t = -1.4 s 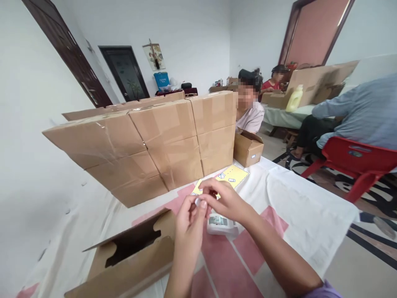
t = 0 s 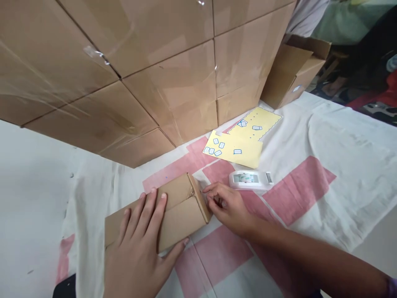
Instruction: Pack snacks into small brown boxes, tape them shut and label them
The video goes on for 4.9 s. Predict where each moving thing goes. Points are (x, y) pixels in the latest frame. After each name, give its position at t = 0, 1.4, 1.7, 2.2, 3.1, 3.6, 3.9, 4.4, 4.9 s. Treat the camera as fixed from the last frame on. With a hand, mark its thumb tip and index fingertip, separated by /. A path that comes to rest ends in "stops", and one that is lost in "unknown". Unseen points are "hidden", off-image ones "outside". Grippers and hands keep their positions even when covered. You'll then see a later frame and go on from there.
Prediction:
small brown cardboard box: (158, 219) (157, 218) (154, 210) stops
white tape dispenser: (251, 180) (251, 180) (251, 180) (260, 178) (258, 178) (261, 178) (260, 179) (258, 176) (255, 178)
left hand: (183, 235)/(165, 195) (181, 235)/(163, 194) (247, 238)/(264, 233) (264, 186)/(245, 163) (262, 184)/(248, 167) stops
right hand: (211, 198)/(211, 203) (253, 173)/(244, 172) (269, 176)/(263, 177) (253, 169)/(264, 177) (249, 162)/(275, 170) (263, 160)/(288, 171) (263, 173)/(283, 179) (271, 174)/(286, 176) (269, 174)/(286, 178)

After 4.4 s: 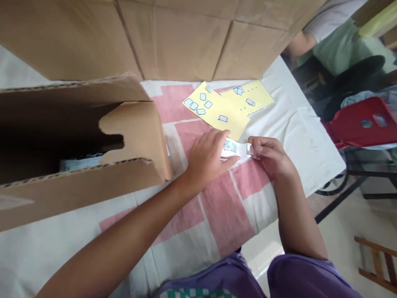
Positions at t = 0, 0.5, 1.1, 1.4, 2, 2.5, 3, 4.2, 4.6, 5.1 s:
left hand: (235, 157)/(231, 137) (236, 157)/(232, 137) (240, 157)/(253, 148) (240, 157)/(248, 154) (241, 159)/(252, 150) (242, 158)/(253, 158) (240, 159)/(245, 146) (236, 157)/(242, 141) (232, 158)/(241, 145) (230, 159)/(235, 148)
right hand: (253, 149)/(263, 156) (251, 148)/(263, 157) (251, 148)/(262, 156) (251, 148)/(260, 157) (252, 149)/(259, 158) (252, 149)/(259, 158) (253, 149)/(258, 157) (266, 143)/(268, 150) (275, 136)/(268, 145) (277, 136)/(269, 144)

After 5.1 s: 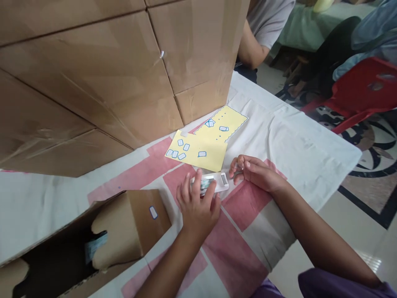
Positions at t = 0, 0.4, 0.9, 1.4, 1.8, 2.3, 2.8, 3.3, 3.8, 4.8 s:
small brown cardboard box: (81, 248) (81, 248) (81, 248) (81, 248) (81, 248) (81, 248) (81, 248) (67, 258) (90, 282) (81, 290)
white tape dispenser: (209, 184) (209, 183) (210, 182) (209, 184) (210, 186) (209, 187) (201, 197) stops
strip of clear tape: hidden hidden hidden hidden hidden (232, 176) hidden outside (56, 248) (43, 288)
left hand: (215, 193)/(214, 182) (209, 191)/(207, 181) (214, 190)/(209, 181) (214, 190)/(208, 180) (214, 192)/(208, 182) (213, 191)/(208, 181) outside (46, 263)/(52, 235) (62, 285)/(67, 225) outside/(57, 224)
right hand: (244, 162)/(244, 169) (245, 161)/(245, 168) (230, 199)/(229, 190) (224, 194)/(238, 178) (221, 194)/(228, 180) (232, 185)/(229, 174) unknown

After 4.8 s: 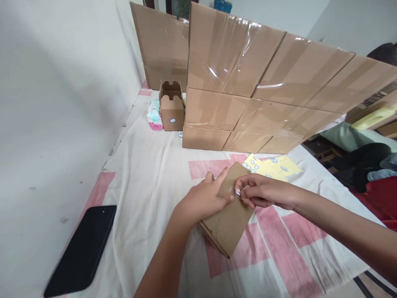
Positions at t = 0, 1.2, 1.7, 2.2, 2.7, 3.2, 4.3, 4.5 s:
left hand: (234, 195)/(229, 168) (229, 187)/(230, 171) (224, 185)/(231, 171) (228, 181)/(232, 171) (227, 183)/(233, 172) (228, 183)/(232, 171) (228, 183)/(232, 170) (235, 186)/(230, 170)
right hand: (246, 198)/(240, 195) (236, 195)/(240, 194) (231, 198)/(235, 195) (233, 197)/(238, 197) (233, 197)/(251, 201) (235, 194)/(250, 206) (264, 222)/(240, 205) (282, 210)/(265, 201)

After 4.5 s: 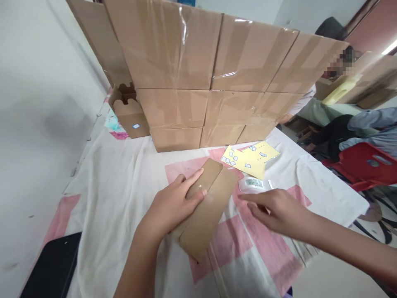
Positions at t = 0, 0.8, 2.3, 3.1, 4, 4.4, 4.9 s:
yellow label sheet with several stickers: (244, 161) (244, 161) (251, 166) (257, 166) (260, 166) (260, 169) (278, 165)
blue-bordered white label: hidden hidden hidden hidden (243, 158) (245, 156) (245, 181)
left hand: (202, 186)/(200, 168) (196, 192)/(192, 169) (196, 193)/(195, 170) (196, 193)/(194, 169) (197, 191)/(194, 169) (198, 192)/(195, 168) (211, 203)/(205, 185)
right hand: (253, 200)/(238, 194) (251, 161)/(246, 160) (240, 171)/(235, 167) (242, 169)/(235, 167) (245, 159)/(246, 161) (248, 155)/(248, 157) (246, 179)/(246, 171)

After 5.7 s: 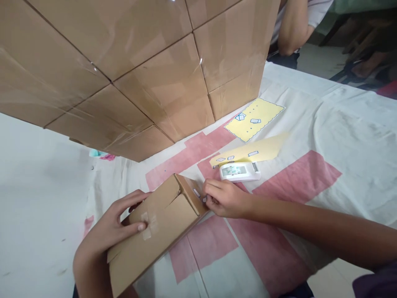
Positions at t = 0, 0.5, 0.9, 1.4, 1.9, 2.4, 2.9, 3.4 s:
small brown cardboard box: (155, 230) (156, 231) (156, 231) (156, 230) (156, 228) (157, 228) (157, 227) (167, 216)
yellow label sheet with several stickers: (249, 152) (252, 165) stops
blue-bordered white label: (204, 199) (201, 194) (200, 191) (199, 194) (199, 191) (199, 193) hidden hidden
right hand: (211, 197)/(208, 201) (214, 200)/(213, 205) (202, 192)/(204, 195) (202, 193)/(198, 196) (202, 189)/(197, 192) (204, 192)/(196, 194) (209, 200)/(205, 200) (192, 204)/(183, 176)

